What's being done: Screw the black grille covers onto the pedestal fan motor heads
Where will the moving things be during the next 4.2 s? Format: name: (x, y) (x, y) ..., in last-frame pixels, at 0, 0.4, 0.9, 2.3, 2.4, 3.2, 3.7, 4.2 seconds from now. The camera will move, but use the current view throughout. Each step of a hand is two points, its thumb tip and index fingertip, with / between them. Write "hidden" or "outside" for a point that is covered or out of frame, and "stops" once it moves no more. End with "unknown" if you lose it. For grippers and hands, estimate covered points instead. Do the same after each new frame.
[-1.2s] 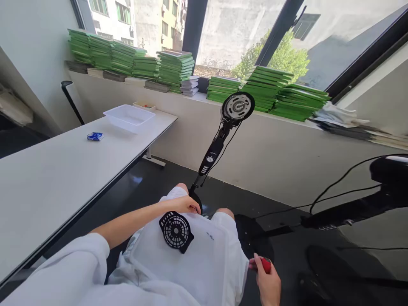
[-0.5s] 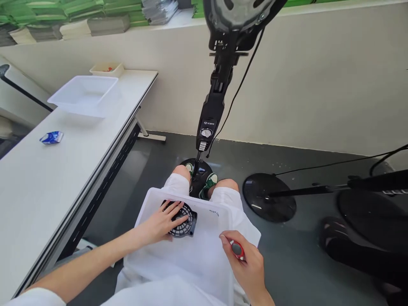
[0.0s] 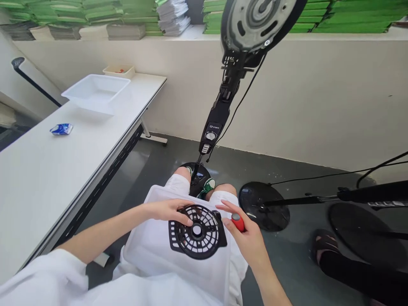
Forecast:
black round grille cover: (197, 230) (203, 221) (207, 192) (272, 13) (272, 13) (281, 10) (276, 11) outside
red-handled screwdriver: (237, 223) (231, 223) (243, 206) (322, 33) (321, 34) (324, 35) (324, 38) hidden
left hand: (194, 226)/(201, 215) (188, 170)/(204, 184) (194, 185)/(196, 174) outside outside outside outside (114, 145)/(105, 118)
right hand: (221, 214)/(217, 202) (214, 214)/(213, 205) (231, 193)/(232, 187) outside/(297, 5) outside/(297, 6) (307, 1)/outside outside unknown

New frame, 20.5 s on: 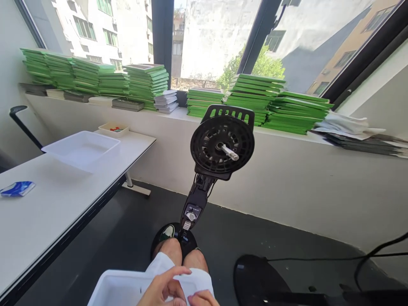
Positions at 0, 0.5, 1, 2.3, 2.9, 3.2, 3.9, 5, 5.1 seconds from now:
red-handled screwdriver: hidden hidden outside hidden (253, 160) (248, 164) (245, 165) (382, 128) (369, 128)

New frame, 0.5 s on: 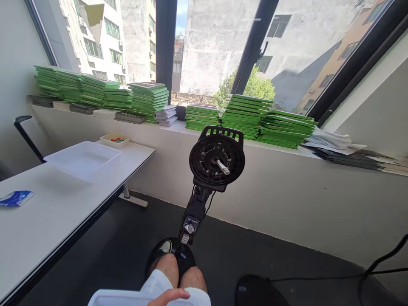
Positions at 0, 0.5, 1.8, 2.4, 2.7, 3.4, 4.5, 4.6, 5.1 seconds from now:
red-handled screwdriver: hidden outside hidden (244, 174) (240, 177) (237, 178) (317, 157) (311, 155) (274, 157)

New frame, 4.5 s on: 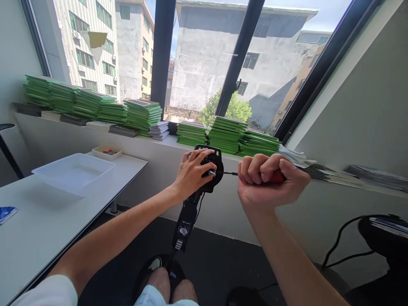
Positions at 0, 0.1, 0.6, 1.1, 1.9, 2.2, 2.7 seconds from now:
red-handled screwdriver: (258, 176) (257, 175) (238, 175) (251, 178) (242, 179) (242, 179) (247, 175)
left hand: (213, 171)/(215, 170) (213, 171)/(215, 170) (211, 169)/(212, 168) (205, 176)/(197, 138) stops
right hand: (275, 155)/(266, 179) (271, 156)/(263, 178) (240, 177)/(230, 179) (238, 179)/(257, 178) (238, 181)/(247, 176) (239, 180)/(251, 176) (240, 175)/(248, 169)

